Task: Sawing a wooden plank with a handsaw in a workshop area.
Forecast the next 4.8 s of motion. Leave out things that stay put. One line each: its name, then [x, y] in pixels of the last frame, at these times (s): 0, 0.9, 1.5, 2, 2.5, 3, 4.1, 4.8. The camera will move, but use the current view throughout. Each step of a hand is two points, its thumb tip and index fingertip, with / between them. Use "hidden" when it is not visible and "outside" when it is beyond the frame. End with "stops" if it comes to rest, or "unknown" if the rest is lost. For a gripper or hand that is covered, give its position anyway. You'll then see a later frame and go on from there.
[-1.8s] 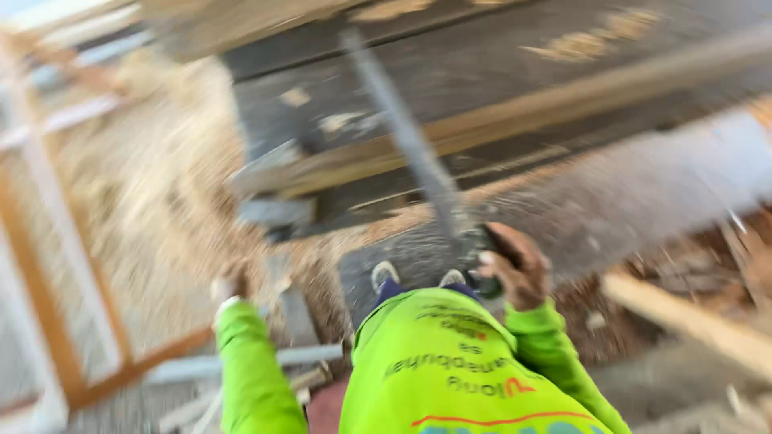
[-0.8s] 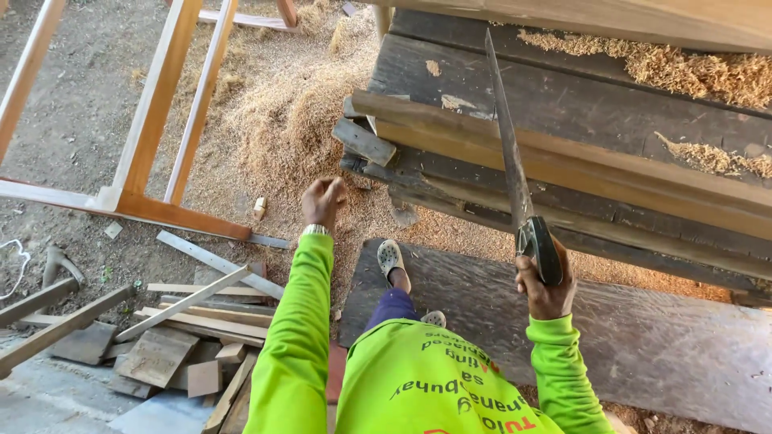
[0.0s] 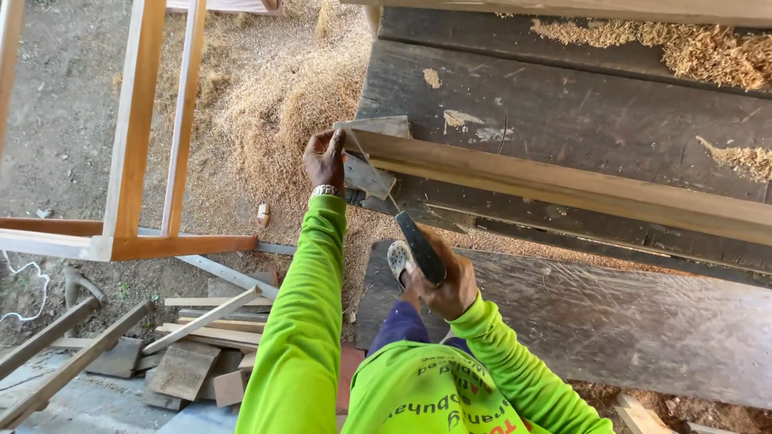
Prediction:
handsaw with black handle: [386, 193] [382, 175] [396, 189] [413, 217] [398, 197] [386, 172] [377, 162] [408, 210]
right hand: [418, 265]/[423, 225] [417, 269]/[423, 222] [430, 281]/[435, 236] [459, 322]/[462, 277] [436, 290]/[440, 249] [418, 261]/[423, 220] [407, 247]/[412, 207] [445, 307]/[453, 266]

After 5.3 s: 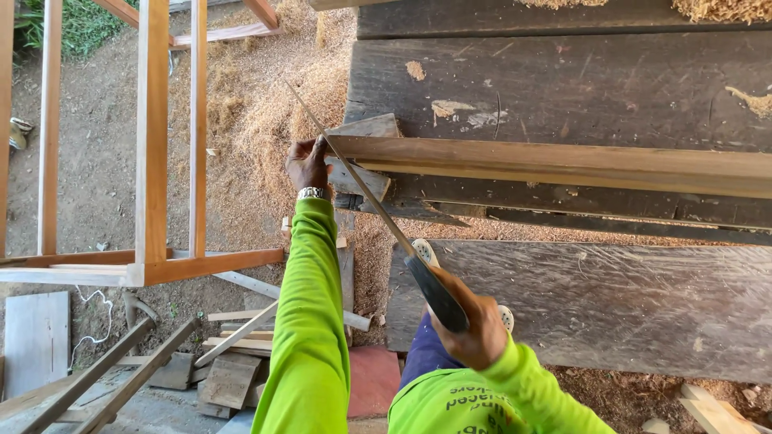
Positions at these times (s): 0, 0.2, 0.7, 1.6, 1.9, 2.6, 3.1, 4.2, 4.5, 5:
handsaw with black handle: [382, 212] [347, 166] [346, 169] [355, 176] [344, 164] [374, 203] [348, 173] [345, 171] [386, 222] [355, 177]
right hand: [433, 311]/[430, 266] [391, 250]/[388, 212] [390, 249]/[382, 211] [395, 256]/[392, 219] [386, 242]/[381, 206] [427, 301]/[425, 258] [392, 256]/[388, 216] [390, 252]/[388, 214] [444, 321]/[440, 278] [401, 257]/[397, 221]

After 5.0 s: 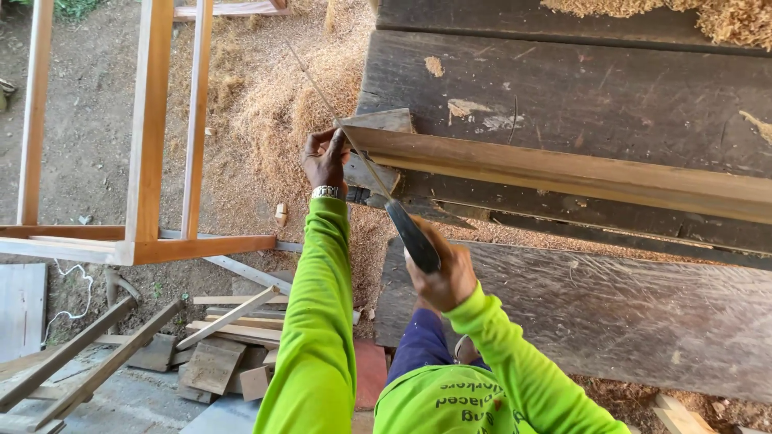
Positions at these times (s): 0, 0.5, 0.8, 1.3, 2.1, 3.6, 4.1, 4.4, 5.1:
handsaw with black handle: [372, 170] [394, 206] [408, 229] [358, 157] [376, 182] [364, 167] [402, 222] [363, 163] [406, 229]
right hand: [411, 255]/[411, 218] [442, 310]/[441, 269] [460, 337]/[458, 293] [400, 246]/[401, 209] [420, 273]/[420, 235] [407, 258]/[407, 221] [455, 330]/[454, 288] [403, 249]/[402, 213] [466, 345]/[462, 301]

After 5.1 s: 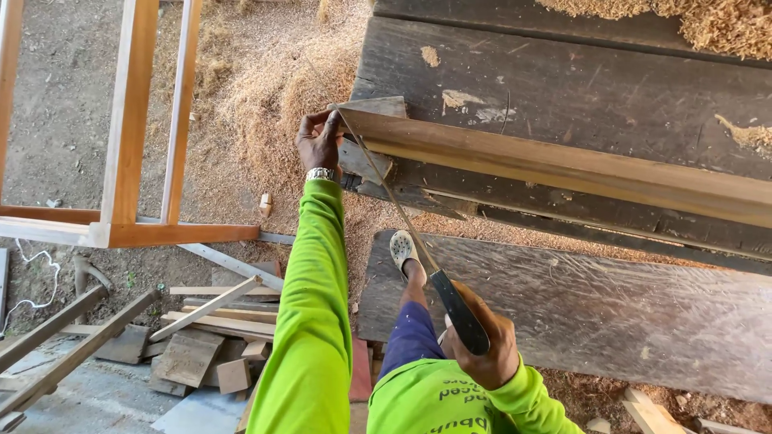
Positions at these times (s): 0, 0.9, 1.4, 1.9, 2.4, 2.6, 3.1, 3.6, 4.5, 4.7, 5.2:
handsaw with black handle: [398, 207] [387, 194] [369, 164] [366, 158] [399, 206] [364, 152] [330, 119] [329, 111] [347, 142] [377, 177] [360, 151]
left hand: [335, 111]/[332, 114] [336, 112]/[334, 115] [337, 114]/[334, 118] [337, 114]/[334, 117] [337, 115]/[335, 118] [337, 115]/[335, 118] [331, 128]/[335, 122] [336, 125]/[332, 114] [344, 120]/[334, 114] [346, 122]/[335, 113] [346, 113]/[342, 115]
right hand: [453, 323]/[451, 279] [429, 289]/[430, 250] [407, 247]/[409, 211] [407, 247]/[409, 209] [445, 307]/[447, 269] [403, 226]/[404, 194] [378, 202]/[382, 168] [378, 201]/[382, 175] [393, 230]/[396, 203] [429, 280]/[431, 251] [416, 246]/[418, 220]

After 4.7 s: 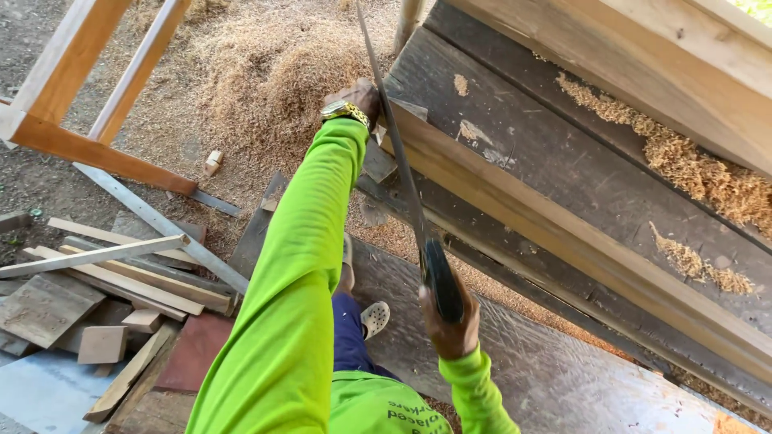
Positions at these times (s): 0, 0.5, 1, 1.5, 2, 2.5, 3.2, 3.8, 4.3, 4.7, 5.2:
handsaw with black handle: [405, 175] [395, 145] [385, 120] [409, 205] [374, 90] [409, 211] [385, 126] [389, 141] [393, 150] [403, 192] [362, 57]
right hand: [425, 289]/[434, 262] [419, 253]/[428, 229] [404, 224]/[414, 199] [431, 322]/[443, 292] [395, 197]/[406, 173] [428, 329]/[442, 297] [402, 231]/[412, 206] [412, 246]/[419, 221] [411, 256]/[420, 232] [427, 306]/[436, 280] [383, 146]/[406, 117]

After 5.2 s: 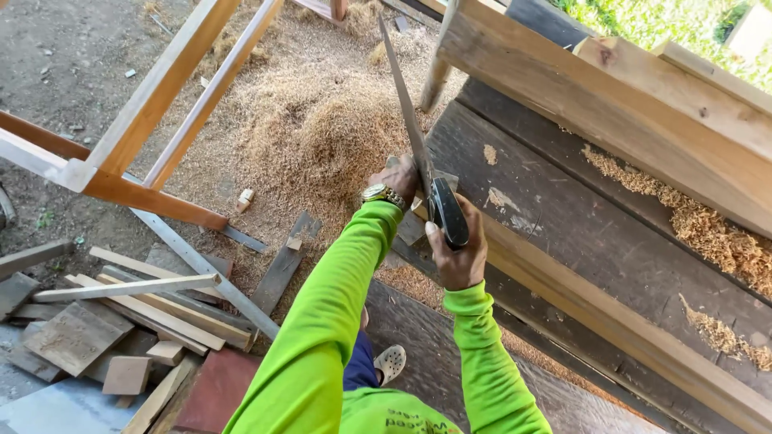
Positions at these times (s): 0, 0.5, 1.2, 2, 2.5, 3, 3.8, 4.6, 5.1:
handsaw with black handle: [417, 142] [415, 141] [443, 245] [421, 162] [451, 294] [416, 155] [436, 238] [449, 292] [415, 157]
left hand: [409, 171]/[402, 168] [394, 186]/[398, 171] [381, 207]/[414, 169] [397, 205]/[413, 173] [393, 195]/[412, 164] [396, 209]/[413, 171] [386, 200]/[411, 170] [394, 199]/[413, 167] [398, 210]/[410, 173]
right hand: [432, 221]/[454, 195] [429, 235]/[435, 238] [457, 345]/[459, 343] [433, 242]/[438, 238] [471, 421]/[472, 406] [434, 237]/[436, 233] [454, 345]/[456, 338] [466, 416]/[469, 406] [429, 239]/[432, 235]

